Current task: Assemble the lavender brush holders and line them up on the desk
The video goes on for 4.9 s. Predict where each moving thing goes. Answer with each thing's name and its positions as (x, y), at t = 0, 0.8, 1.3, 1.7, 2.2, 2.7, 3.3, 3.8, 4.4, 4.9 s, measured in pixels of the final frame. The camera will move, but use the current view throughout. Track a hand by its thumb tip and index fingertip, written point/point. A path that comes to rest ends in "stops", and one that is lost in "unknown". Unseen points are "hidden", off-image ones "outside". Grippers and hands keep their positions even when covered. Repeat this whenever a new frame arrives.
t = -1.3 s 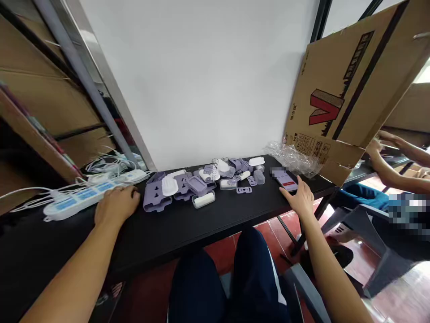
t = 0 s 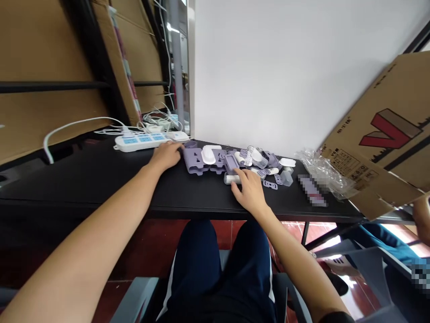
lavender holder body: (194, 160) (191, 163) (212, 155) (205, 143) (143, 130) (162, 129) (217, 133) (209, 132) (216, 133) (214, 134)
white insert block: hidden hidden hidden hidden hidden hidden hidden (237, 154) (248, 147) (232, 148)
left hand: (177, 152)/(184, 148) (174, 150)/(182, 153) (206, 154)/(208, 149) (203, 151)/(199, 137) (136, 124)/(151, 129) (160, 125)/(168, 132) (215, 128)/(210, 126) (204, 124)/(202, 125) (211, 122)/(209, 123) (203, 124)/(203, 125)
right hand: (233, 181)/(234, 169) (190, 178)/(196, 162) (222, 154)/(227, 151) (217, 158)/(229, 143) (187, 191)/(183, 190) (234, 174)/(242, 169) (237, 155)/(241, 152) (238, 157)/(237, 148) (247, 145)/(248, 138) (236, 145)/(240, 145)

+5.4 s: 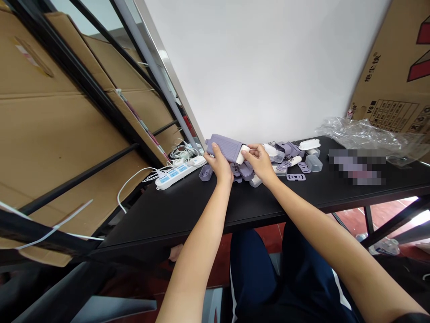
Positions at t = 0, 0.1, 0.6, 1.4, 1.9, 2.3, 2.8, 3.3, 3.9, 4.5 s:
lavender holder body: (225, 148) (225, 148) (224, 149) (220, 150) (222, 150) (215, 148) (196, 154) (183, 161) (196, 154) (191, 158)
white insert block: (243, 154) (243, 155) (242, 155) (238, 155) (240, 156) (233, 153) (213, 152) (189, 156) (205, 151) (198, 157)
lavender oblong lid: (246, 170) (246, 170) (246, 170) (246, 170) (246, 170) (246, 170) (244, 167) (248, 164) (248, 161) (252, 165)
right hand: (242, 151)/(246, 148) (242, 151)/(245, 148) (242, 153)/(242, 146) (239, 154)/(238, 146) (240, 154)/(238, 147) (251, 147)/(248, 157) (240, 170)/(242, 160) (249, 168)/(246, 158) (246, 164)/(247, 154) (255, 158)/(254, 154)

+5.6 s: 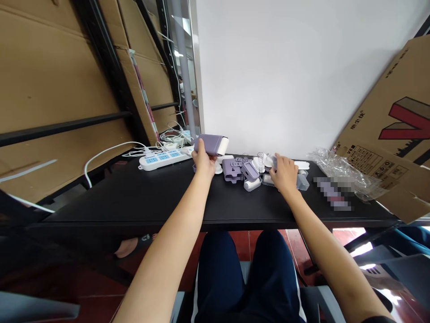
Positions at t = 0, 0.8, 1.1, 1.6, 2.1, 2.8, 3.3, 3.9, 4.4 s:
lavender holder body: (210, 144) (227, 143) (229, 144) (231, 142) (238, 144) (244, 159) (202, 159) (169, 143) (161, 148)
white insert block: (223, 145) (243, 153) (245, 154) (248, 154) hidden hidden hidden hidden (176, 156)
clear plastic cap: hidden (247, 154) (248, 155) (250, 155) hidden hidden hidden hidden (179, 156)
left hand: (199, 137)/(201, 144) (221, 136)/(216, 139) (224, 138)/(218, 140) (231, 140)/(222, 135) (245, 153)/(236, 144) (246, 164)/(238, 140) (216, 166)/(199, 142) (187, 147)/(167, 140) (149, 148)/(174, 142)
right hand: (274, 167)/(275, 154) (242, 155)/(249, 144) (243, 155)/(250, 143) (245, 155)/(250, 144) (243, 162)/(248, 144) (238, 172)/(253, 145) (230, 175)/(229, 158) (247, 168)/(241, 163) (224, 171)/(222, 166)

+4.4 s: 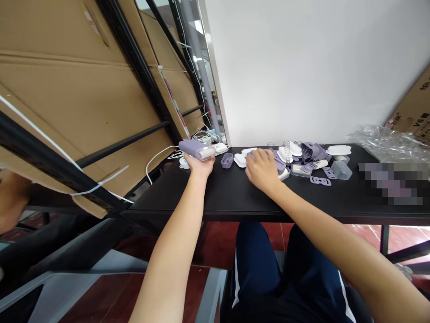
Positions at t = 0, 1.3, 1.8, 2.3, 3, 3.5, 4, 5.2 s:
lavender holder body: (193, 148) (210, 141) (232, 143) (232, 149) (233, 151) (239, 152) stops
white insert block: (206, 153) (216, 157) hidden hidden hidden hidden hidden hidden
clear plastic cap: (208, 153) (217, 159) hidden hidden hidden hidden hidden hidden
white oval brush head: (240, 160) (238, 152) (244, 145) (244, 144) (243, 145) (247, 148) (252, 153) (251, 153)
left hand: (184, 149)/(202, 141) (209, 140)/(213, 141) (234, 150)/(231, 143) (231, 148)/(231, 137) (233, 149)/(231, 138) (239, 158)/(236, 140) stops
right hand: (249, 164)/(247, 159) (235, 155)/(238, 147) (242, 149)/(247, 141) (244, 145)/(242, 142) (242, 147)/(242, 141) unknown

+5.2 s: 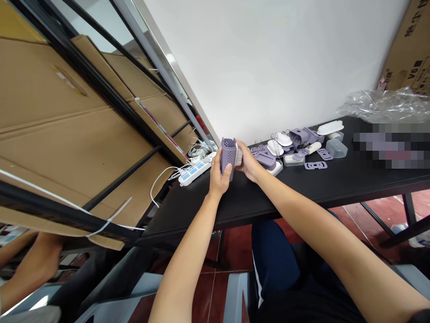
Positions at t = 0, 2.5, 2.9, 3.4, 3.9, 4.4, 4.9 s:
lavender holder body: (228, 157) (224, 156) (233, 159) (233, 166) (231, 175) (219, 172) (219, 172)
clear plastic cap: hidden (229, 172) (230, 177) (229, 182) (224, 187) (216, 182) (216, 182)
white oval brush head: (239, 155) (216, 156) (226, 159) (227, 163) (231, 164) (223, 168) (223, 168)
metal coil spring: hidden hidden hidden (245, 139) (268, 130) (268, 128) (258, 147)
lavender slotted plate: hidden hidden hidden hidden (253, 156) (252, 152) (250, 142)
left hand: (229, 166)/(221, 148) (228, 161)/(211, 148) (233, 166)/(216, 150) (233, 169)/(222, 154) (240, 163)/(237, 154) (251, 153)/(256, 150) (254, 145)/(252, 141)
right hand: (237, 140)/(228, 146) (250, 160)/(247, 158) (258, 161)/(257, 158) (253, 152)/(250, 141) (270, 142)/(275, 126) (270, 134)/(271, 126) (259, 150)/(258, 145)

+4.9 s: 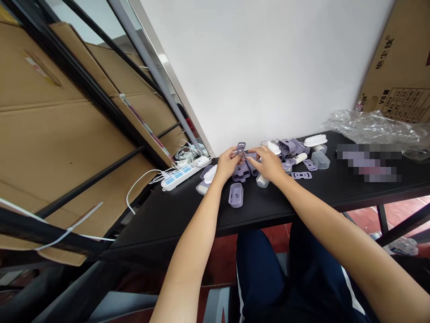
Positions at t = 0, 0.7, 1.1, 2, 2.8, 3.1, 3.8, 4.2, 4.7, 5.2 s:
lavender oblong lid: (236, 195) (236, 195) (236, 195) (236, 195) (236, 195) (236, 195) (236, 195) (236, 195) (236, 195) (235, 186)
metal coil spring: (247, 154) (249, 154) (250, 154) (251, 153) (253, 152) (251, 154) (253, 153) (235, 150) (229, 149) (232, 139)
lavender slotted plate: (241, 149) (241, 147) (242, 148) (243, 148) (246, 148) (245, 149) (247, 147) (230, 144) (214, 147) (212, 149)
left hand: (244, 152)/(242, 147) (244, 154)/(243, 144) (243, 154)/(243, 144) (243, 155)/(245, 144) (246, 155)/(247, 146) (243, 154)/(245, 150) (245, 152)/(246, 146) (230, 142)/(234, 143) (212, 140)/(218, 144) (208, 140)/(213, 144)
right hand: (249, 158)/(248, 152) (250, 156)/(251, 155) (251, 159)/(248, 149) (252, 157)/(249, 148) (252, 154)/(252, 148) (249, 158)/(249, 152) (250, 155)/(250, 151) (262, 142)/(256, 145) (240, 170)/(245, 171) (231, 200)/(230, 174)

